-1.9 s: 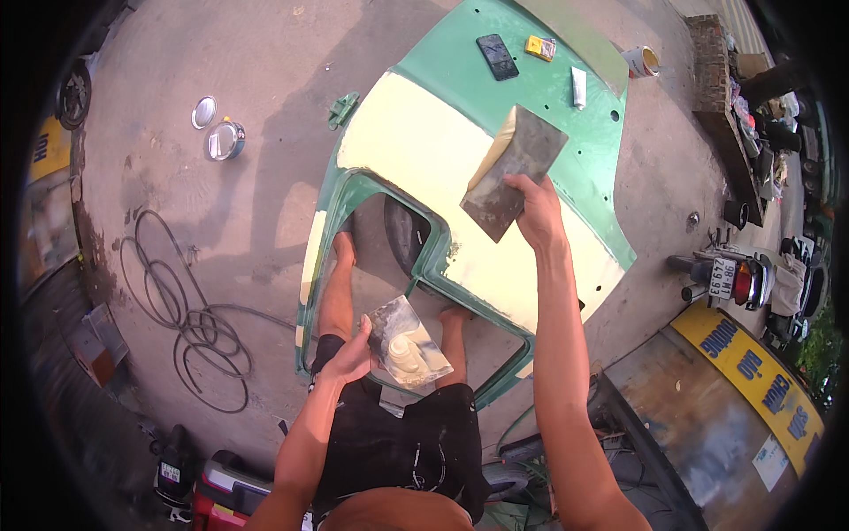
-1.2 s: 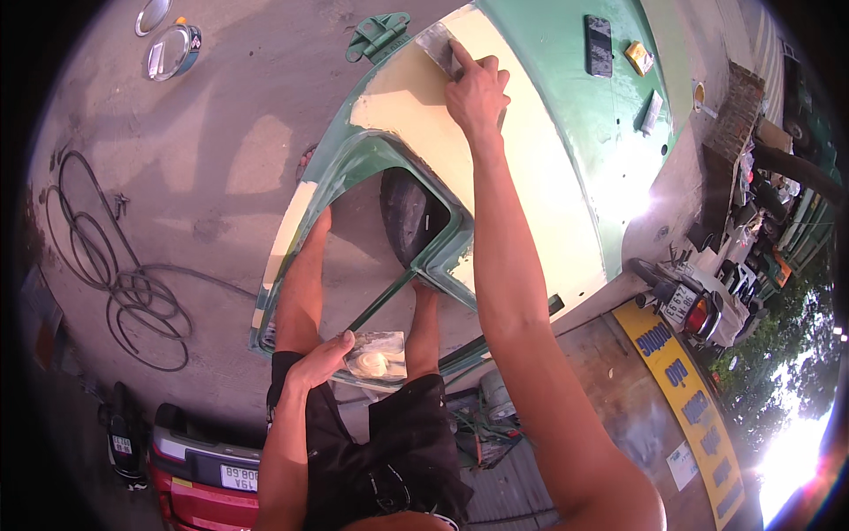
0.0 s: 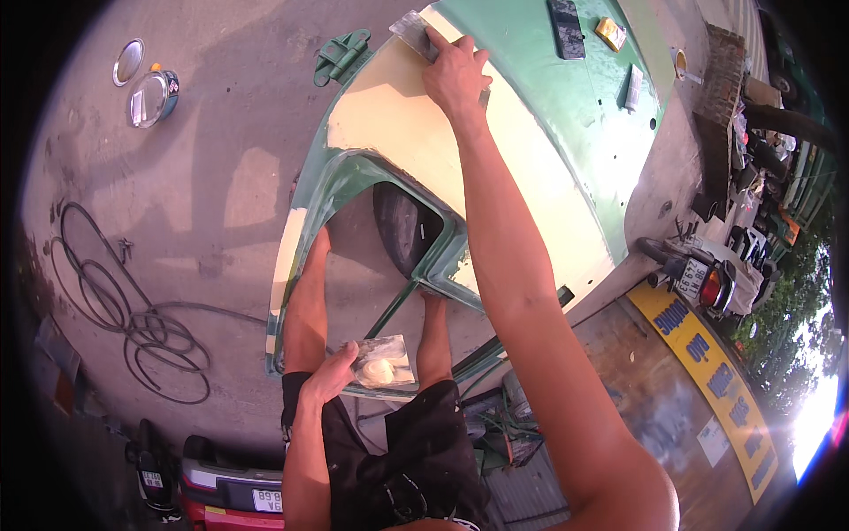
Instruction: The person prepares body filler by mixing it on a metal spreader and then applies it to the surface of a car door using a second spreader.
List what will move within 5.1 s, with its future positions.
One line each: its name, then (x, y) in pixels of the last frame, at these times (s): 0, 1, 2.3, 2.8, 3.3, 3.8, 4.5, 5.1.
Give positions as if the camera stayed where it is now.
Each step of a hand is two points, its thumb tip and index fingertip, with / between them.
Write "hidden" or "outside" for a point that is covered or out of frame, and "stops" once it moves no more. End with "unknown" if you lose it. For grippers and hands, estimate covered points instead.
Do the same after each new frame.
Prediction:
metal spreader blade: (435, 56) (442, 83) (362, 189) (488, 102) (466, 114) (438, 221) (472, 81) (413, 164)
left hand: (350, 340)/(374, 346) (349, 335)/(369, 342) (350, 338)/(367, 347) (342, 337)/(362, 344) (343, 338)/(362, 346) (337, 336)/(357, 344) stops
right hand: (442, 69)/(433, 35) (440, 93)/(436, 56) (357, 198)/(340, 166) (492, 111)/(490, 75) (466, 124)/(461, 90) (431, 227)/(415, 198) (471, 85)/(473, 55) (413, 171)/(402, 134)

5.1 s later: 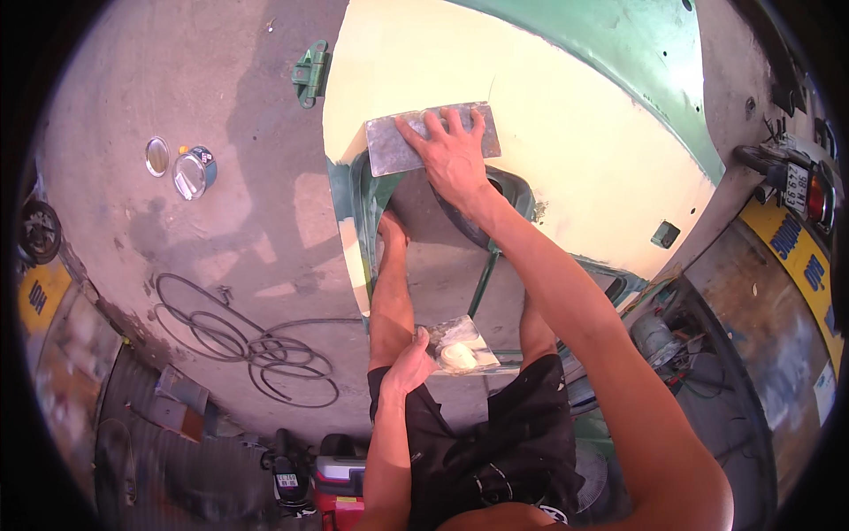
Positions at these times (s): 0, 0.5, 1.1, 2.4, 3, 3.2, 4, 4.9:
metal spreader blade: (432, 138) (514, 75) (506, 59) (496, 42) (448, 159) (426, 178) (349, 153) (483, 74)
metal spreader with mound of filler: (459, 345) (454, 347) (455, 346) (451, 342) (432, 340) (385, 307) (250, 340) (298, 292)
left hand: (421, 327)/(444, 330) (414, 326)/(440, 328) (413, 325)/(440, 328) (411, 323)/(438, 320) (378, 328)/(408, 309) (318, 299)/(353, 264) (204, 356)/(211, 321) (239, 294)/(258, 249)
right hand: (437, 145)/(405, 115) (519, 89)/(497, 51) (510, 69)/(495, 36) (497, 48)/(483, 16) (448, 166)/(436, 134) (455, 212)/(441, 172) (347, 170)/(331, 160) (498, 84)/(473, 61)

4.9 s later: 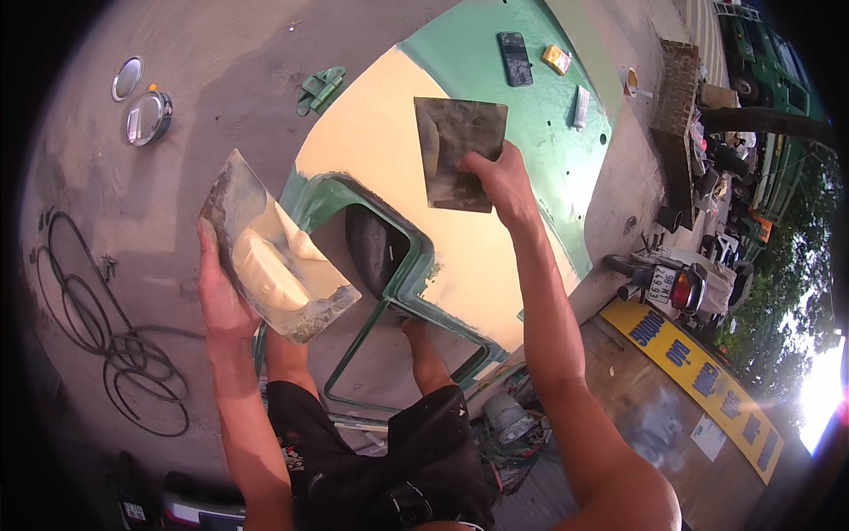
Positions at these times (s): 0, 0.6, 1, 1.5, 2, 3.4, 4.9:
metal spreader blade: (460, 151) (571, 314) (611, 334) (556, 254) (472, 195) (425, 253) (467, 204)
metal spreader with mound of filler: (272, 252) (553, 228) (614, 295) (435, 313) (353, 402) (346, 392) (344, 391)
left hand: (216, 229)/(249, 199) (551, 220)/(548, 195) (596, 310)/(628, 289) (431, 336)/(424, 312) (313, 378)/(338, 377) (307, 367)/(335, 369) (306, 363)/(331, 364)
right hand: (469, 161)/(456, 141) (587, 310)/(571, 286) (626, 321)/(616, 308) (564, 259)/(555, 238) (468, 201)/(468, 175) (423, 255)/(417, 232) (465, 209)/(461, 181)

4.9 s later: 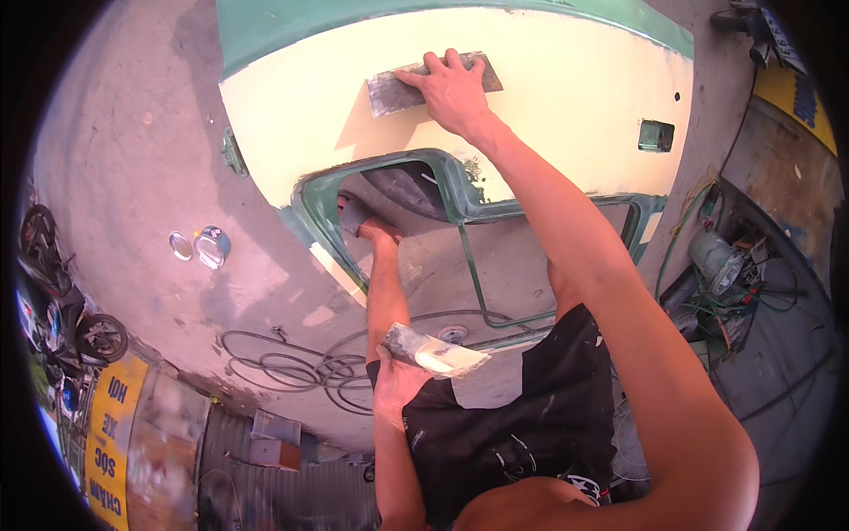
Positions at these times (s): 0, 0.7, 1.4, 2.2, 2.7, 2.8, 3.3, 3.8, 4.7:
metal spreader blade: (434, 82) (492, 39) (492, 59) (523, 217) (525, 243) (522, 192) (446, 226) (482, 44) (480, 76)
metal spreader with mound of filler: (434, 352) (436, 351) (437, 351) (438, 293) (399, 227) (360, 212) (382, 220) (434, 314) (425, 362)
left hand: (378, 347)/(416, 329) (381, 344)/(417, 327) (384, 343)/(422, 326) (393, 283)/(416, 266) (348, 223)/(362, 198) (313, 230)/(327, 199) (379, 256)/(371, 223) (396, 321)/(406, 303) (374, 351)/(399, 335)
right hand: (437, 89)/(401, 72) (499, 42)/(464, 21) (496, 62)/(469, 42) (526, 226)/(502, 206) (528, 239)/(524, 227) (530, 211)/(526, 203) (449, 195)/(428, 194) (489, 49)/(458, 25) (489, 77)/(461, 60)

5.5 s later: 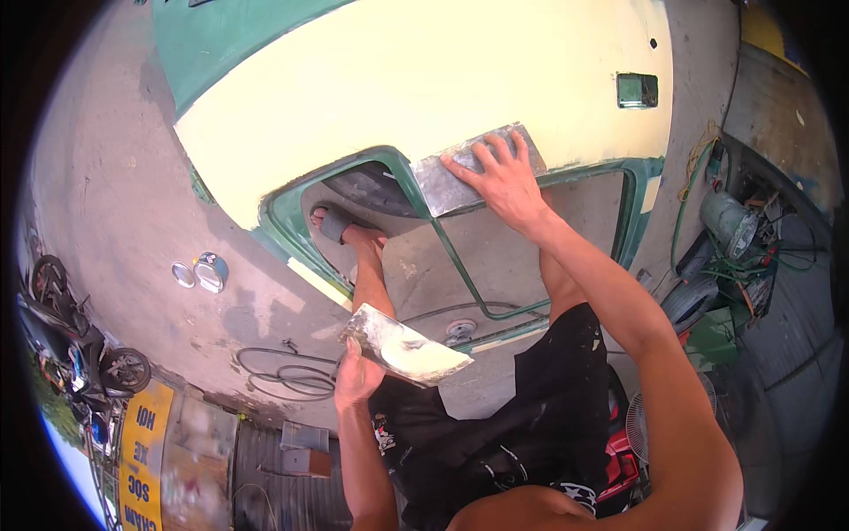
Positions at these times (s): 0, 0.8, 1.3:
metal spreader blade: (478, 170) (397, 16) (481, 188)
metal spreader with mound of filler: (405, 348) (403, 318) (391, 296)
left hand: (346, 337)/(372, 312) (338, 313)/(365, 287) (327, 294)/(345, 258)
right hand: (483, 172)/(446, 156) (403, 17)/(376, 6) (487, 194)/(453, 178)

